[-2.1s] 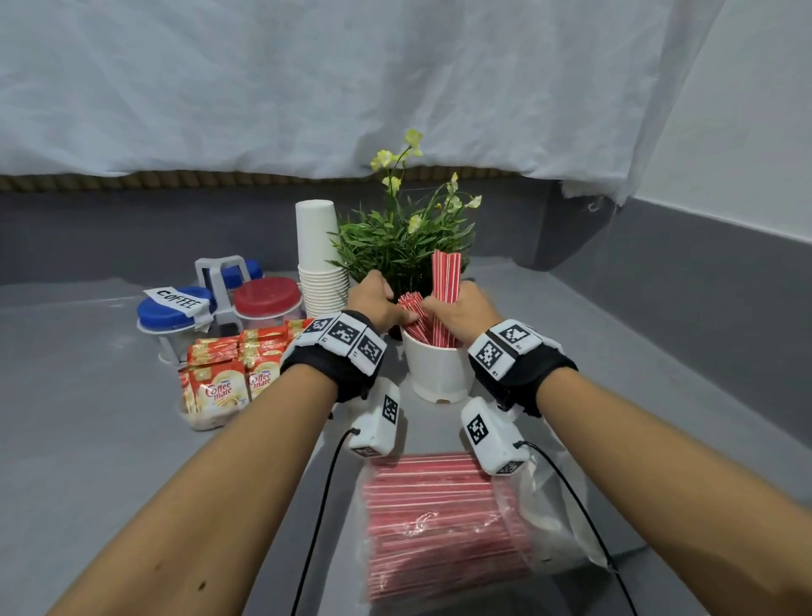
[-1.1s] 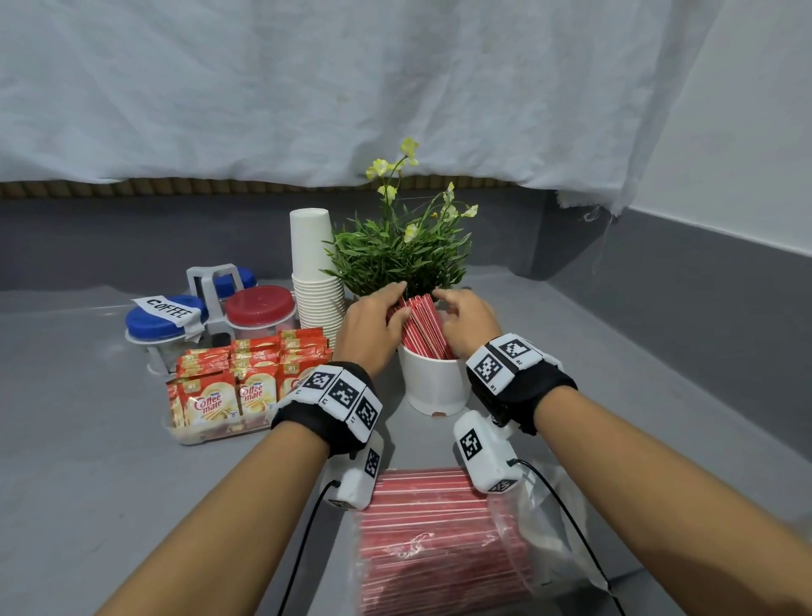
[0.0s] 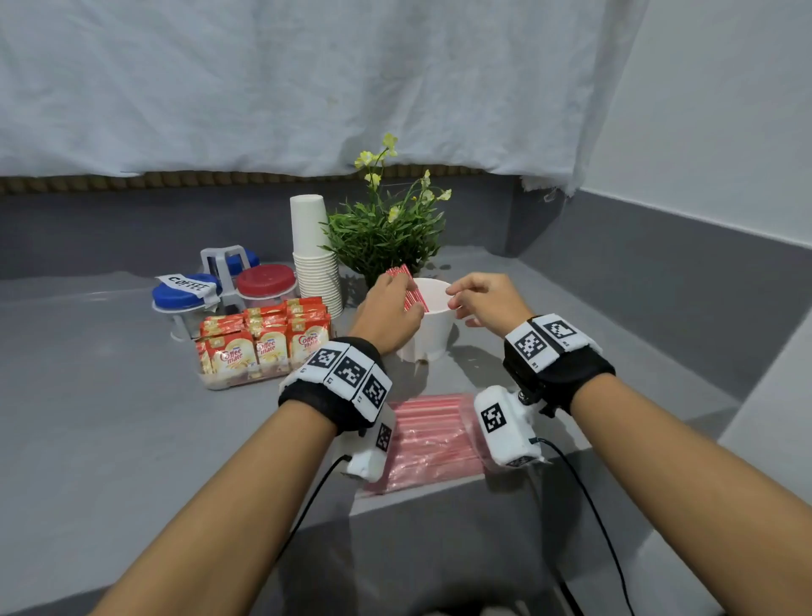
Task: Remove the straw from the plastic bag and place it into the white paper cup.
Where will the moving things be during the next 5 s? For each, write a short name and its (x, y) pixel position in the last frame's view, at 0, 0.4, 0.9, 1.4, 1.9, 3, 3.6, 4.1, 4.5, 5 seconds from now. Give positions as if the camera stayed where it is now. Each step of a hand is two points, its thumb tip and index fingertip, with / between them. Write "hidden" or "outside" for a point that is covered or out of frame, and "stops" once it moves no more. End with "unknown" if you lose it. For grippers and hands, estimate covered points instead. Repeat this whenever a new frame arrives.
bunch of red striped straws: hidden hidden hidden hidden (483, 418) (485, 399) (524, 397) (489, 413) (522, 408) (509, 401)
left hand: (417, 301)/(412, 284) (462, 416)/(440, 399) (464, 462)/(431, 410) (461, 448)/(422, 411) (448, 431)/(413, 415) (445, 426)/(425, 413) (446, 429)/(424, 416) (438, 422)/(426, 414) stops
right hand: (461, 298)/(450, 298) (498, 394)/(497, 405) (482, 416)/(454, 407) (473, 431)/(462, 427) (481, 432)/(472, 413) (469, 368)/(470, 394) (491, 381)/(491, 405) (453, 433)/(463, 433) (485, 406)/(492, 412) (462, 390)/(471, 397)

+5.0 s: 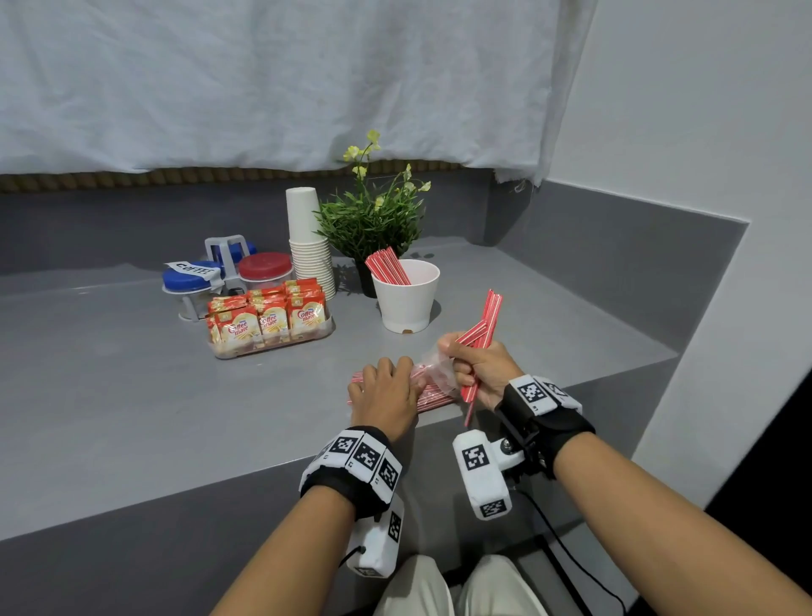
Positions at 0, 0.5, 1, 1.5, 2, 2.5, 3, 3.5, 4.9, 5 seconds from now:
bunch of red striped straws: (480, 349) (474, 309) (485, 341) (461, 248) (418, 214) (394, 262) (393, 270) hidden hidden hidden
left hand: (417, 373)/(407, 369) (423, 378)/(409, 372) (437, 397)/(426, 363) (429, 317)/(409, 305) (374, 253)/(365, 250) (357, 259)/(366, 255) (379, 254)/(374, 251) (383, 261)/(375, 237) (430, 394)/(414, 364) (429, 393)/(414, 364)
right hand: (440, 342)/(447, 347) (464, 283)/(455, 315) (457, 329)/(464, 354) (435, 230)/(440, 270) (401, 212)/(396, 237) (377, 278)/(396, 279) (410, 253)/(401, 240) (400, 264)/(387, 237) (464, 368)/(454, 379) (462, 367)/(444, 357)

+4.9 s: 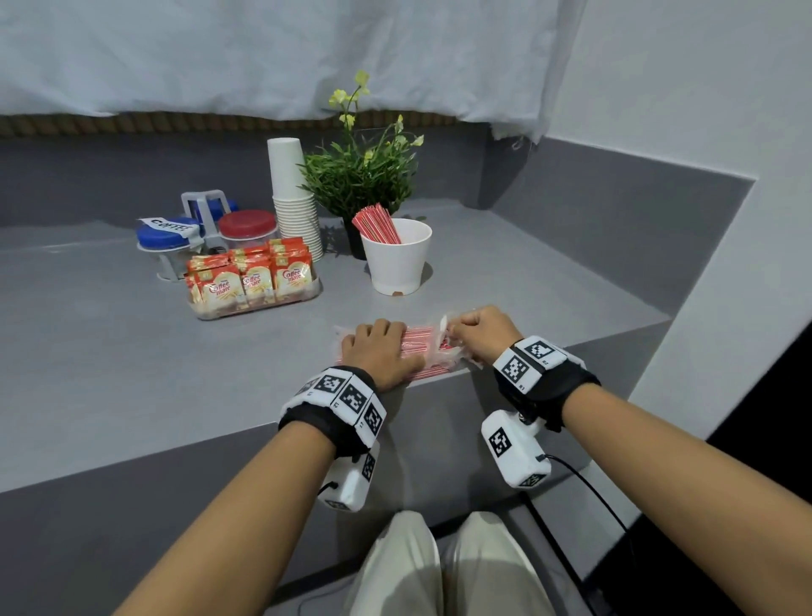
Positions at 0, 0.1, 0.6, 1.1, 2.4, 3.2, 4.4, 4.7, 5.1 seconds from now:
bunch of red striped straws: hidden hidden hidden (437, 335) (473, 290) (478, 248) (383, 219) (381, 226) hidden
left hand: (421, 355)/(404, 326) (419, 354)/(404, 326) (408, 337)/(398, 327) (409, 337)/(396, 329) (409, 333)/(396, 333) (411, 313)/(411, 299) (350, 207)/(358, 203) (354, 192)/(362, 204) (370, 221)/(363, 196)
right hand: (456, 330)/(444, 341) (453, 329)/(435, 319) (437, 342)/(439, 333) (441, 328)/(446, 330) (452, 259)/(455, 291) (447, 221)/(463, 257) (370, 237)/(390, 239) (379, 230)/(383, 226) (393, 223)/(385, 197)

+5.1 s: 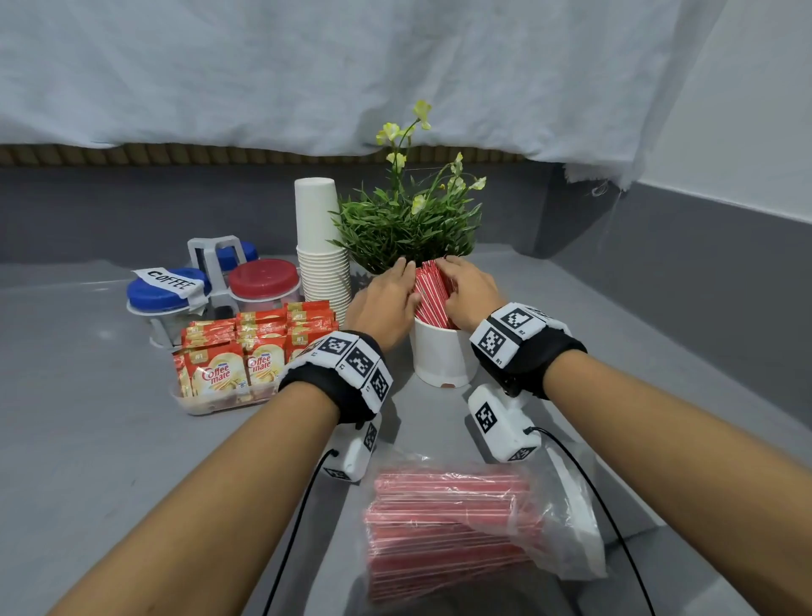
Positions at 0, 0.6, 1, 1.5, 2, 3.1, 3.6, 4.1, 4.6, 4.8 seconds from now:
clear plastic bag of red straws: (468, 527) (468, 527) (468, 527) (468, 527) (489, 521) (471, 515) (469, 500) (471, 490) (468, 477) (470, 478)
bunch of red striped straws: hidden hidden hidden hidden hidden (476, 501) (490, 483) (523, 452) (530, 424) (535, 419)
left hand: (417, 290)/(410, 255) (422, 295)/(419, 262) (425, 281)/(419, 250) (489, 426)/(477, 421) (491, 538)/(466, 457) (472, 512)/(447, 480) (461, 501)/(439, 473) (464, 488)/(455, 463) (458, 475)/(449, 455) (463, 476)/(454, 454)
right hand: (446, 292)/(437, 255) (446, 295)/(432, 261) (484, 276)/(467, 236) (557, 383)/(542, 384) (539, 491)/(562, 524) (509, 480)/(513, 487) (537, 444)/(554, 464) (534, 422)/(551, 439) (534, 392)/(556, 410) (510, 395)/(515, 426)

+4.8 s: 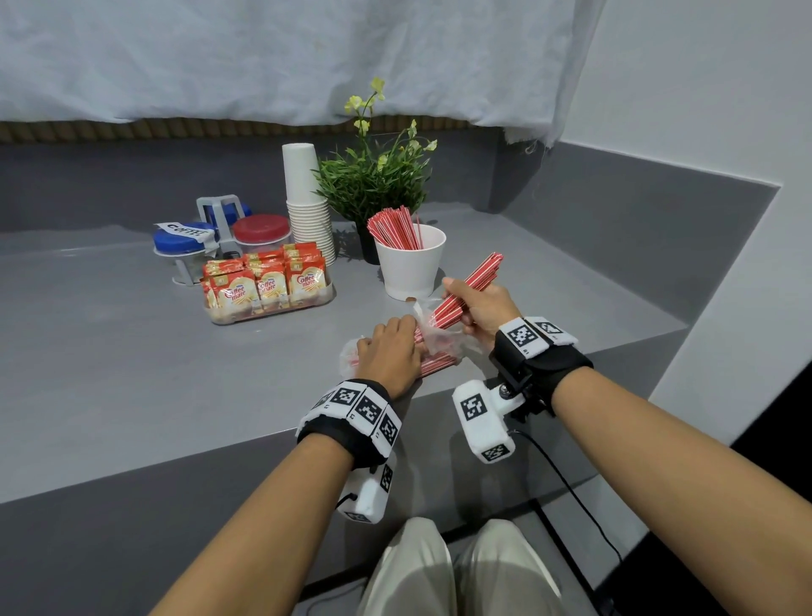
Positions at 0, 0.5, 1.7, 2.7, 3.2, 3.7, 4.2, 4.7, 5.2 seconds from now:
bunch of red striped straws: (462, 295) (491, 262) (483, 269) (410, 215) (401, 229) hidden hidden hidden hidden
left hand: (418, 340)/(413, 331) (417, 340)/(415, 315) (425, 324)/(427, 306) (394, 228)/(378, 218) (372, 193)/(378, 206) (391, 225)/(384, 196) (394, 223)/(384, 193) (397, 217)/(380, 189) (421, 241)/(414, 241)
right hand: (446, 281)/(448, 299) (488, 235)/(489, 252) (463, 254)/(468, 273) (391, 216)/(400, 231) (392, 229)/(401, 230) (418, 234)/(404, 215) (400, 235)/(395, 202) (424, 209)/(417, 184) (462, 240)/(452, 246)

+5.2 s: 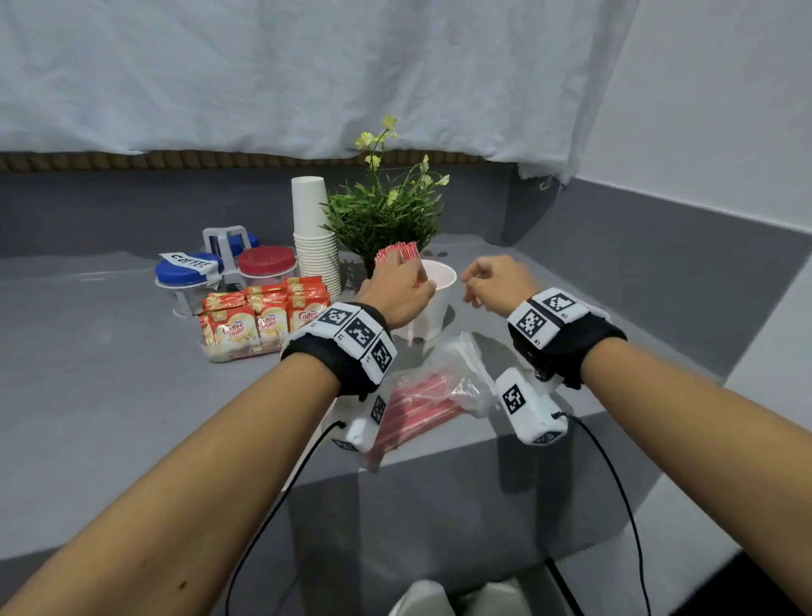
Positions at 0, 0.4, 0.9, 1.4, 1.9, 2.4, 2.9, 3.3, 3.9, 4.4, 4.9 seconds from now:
clear plastic bag of red straws: (425, 398) (441, 399) (434, 403) (428, 414) (426, 416) (427, 413) stops
bunch of red striped straws: hidden hidden hidden hidden (438, 393) (444, 387) (458, 380) (461, 357) (476, 317) (479, 362) (480, 337)
left hand: (430, 282)/(422, 281) (432, 400)/(423, 370) (426, 404)/(413, 384) (423, 402)/(413, 385) (425, 405)/(412, 391) (424, 399)/(408, 393) (421, 395)/(408, 389) (422, 395)/(419, 376) (424, 398)/(424, 351) (443, 416)/(438, 382) (442, 409)/(436, 375)
right hand: (473, 282)/(462, 289) (467, 386)/(466, 383) (460, 372)/(435, 371) (444, 393)/(443, 387) (459, 400)/(450, 387) (467, 373)/(464, 367) (462, 364)/(474, 364) (435, 350)/(446, 361) (461, 289)/(455, 312) (451, 332)/(464, 351) (451, 313)/(460, 336)

